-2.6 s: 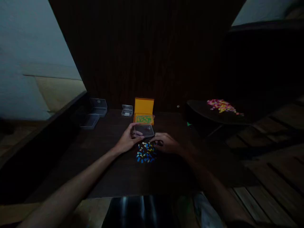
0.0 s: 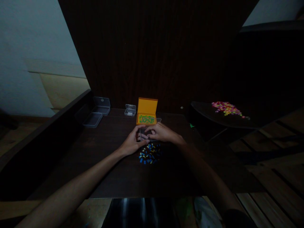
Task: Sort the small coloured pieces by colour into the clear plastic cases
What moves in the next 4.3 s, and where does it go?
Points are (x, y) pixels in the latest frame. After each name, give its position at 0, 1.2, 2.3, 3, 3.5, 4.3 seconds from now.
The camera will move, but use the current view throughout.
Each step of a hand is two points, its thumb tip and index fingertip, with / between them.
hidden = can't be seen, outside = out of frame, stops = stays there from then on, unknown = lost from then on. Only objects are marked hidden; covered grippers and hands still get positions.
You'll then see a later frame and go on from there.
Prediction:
left hand: (150, 142)/(146, 127) (148, 139)/(143, 125) (149, 140)/(144, 126) (153, 146)/(150, 131) (152, 143)/(147, 129) (147, 137)/(141, 124)
right hand: (148, 136)/(145, 135) (160, 149)/(158, 149) (160, 146)/(158, 144) (157, 140)/(155, 139) (158, 136)/(157, 136) (153, 146)/(151, 144)

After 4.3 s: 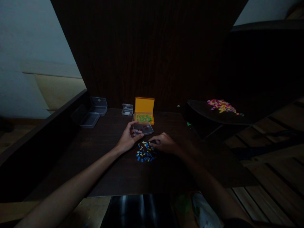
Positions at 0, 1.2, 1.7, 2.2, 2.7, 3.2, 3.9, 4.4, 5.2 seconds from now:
clear plastic hinged case: (143, 128) (142, 128) (143, 128) (142, 128) (143, 128) (143, 128) (143, 129) (144, 128) (148, 132)
left hand: (144, 135)/(138, 123) (144, 135)/(138, 122) (144, 135)/(138, 122) (144, 135)/(138, 122) (144, 135)/(138, 122) (144, 135)/(138, 122) (144, 135)/(138, 123) (145, 135)/(139, 123) (148, 142)/(145, 128)
right hand: (150, 145)/(149, 142) (152, 144)/(149, 142) (150, 145)/(147, 143) (151, 145)/(151, 145) (151, 145)/(149, 144) (151, 146)/(149, 144) (152, 147)/(151, 146) (150, 146)/(149, 147) (154, 137)/(153, 137)

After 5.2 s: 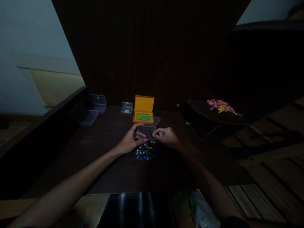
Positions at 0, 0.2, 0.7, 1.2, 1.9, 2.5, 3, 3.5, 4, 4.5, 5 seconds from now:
clear plastic hinged case: (147, 131) (148, 132) (147, 131) (145, 129) (145, 129) (145, 129) (145, 129) (148, 131) (149, 131) (147, 130) (142, 127)
left hand: (148, 141)/(144, 126) (148, 142)/(145, 127) (147, 140)/(144, 126) (145, 137)/(141, 123) (145, 137)/(141, 124) (145, 137)/(141, 124) (146, 138)/(141, 124) (149, 140)/(145, 126) (150, 140)/(146, 127) (148, 139)/(144, 125) (143, 135)/(138, 121)
right hand: (154, 136)/(153, 136) (154, 136)/(153, 137) (157, 133)/(155, 132) (154, 155)/(153, 154) (155, 154)/(152, 153) (158, 155)/(155, 154) (157, 154)/(154, 153) (151, 133)/(151, 132) (150, 133)/(150, 133) (156, 132)/(153, 131) (158, 138)/(156, 138)

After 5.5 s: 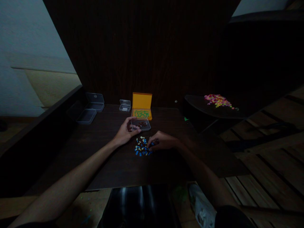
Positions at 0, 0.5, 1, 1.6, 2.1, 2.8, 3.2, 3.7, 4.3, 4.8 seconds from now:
clear plastic hinged case: (140, 124) (141, 124) (141, 124) (141, 124) (141, 125) (141, 125) (143, 125) (147, 128) stops
left hand: (141, 131)/(136, 119) (142, 131)/(137, 119) (142, 132)/(137, 119) (142, 132)/(138, 119) (142, 132)/(138, 120) (142, 132)/(137, 119) (143, 133)/(139, 120) (147, 138)/(144, 124) stops
right hand: (150, 151)/(148, 149) (150, 154)/(147, 150) (149, 156)/(147, 152) (148, 154)/(147, 152) (148, 152)/(148, 152) (148, 146)/(148, 147) (151, 137)/(150, 134) (151, 131)/(149, 131) (151, 133)/(148, 132) (150, 134)/(147, 131)

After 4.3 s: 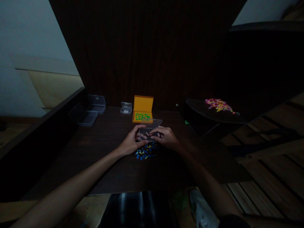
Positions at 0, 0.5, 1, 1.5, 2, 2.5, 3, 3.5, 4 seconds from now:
right hand: (152, 137)/(150, 135) (151, 138)/(149, 134) (154, 141)/(153, 140) (154, 160)/(151, 158) (153, 162)/(151, 160) (153, 137)/(153, 137) (154, 138)/(153, 138) (154, 135)/(152, 135) (149, 155)/(146, 154)

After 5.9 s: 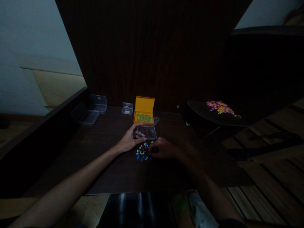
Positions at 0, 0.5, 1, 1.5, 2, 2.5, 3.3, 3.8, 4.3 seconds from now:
right hand: (151, 155)/(149, 154) (155, 136)/(154, 136) (154, 139)/(154, 140) (154, 142)/(153, 141) (160, 142)/(154, 143) (158, 142)/(153, 141) (158, 141)/(154, 141) (157, 141)/(153, 140) (154, 143)/(153, 144)

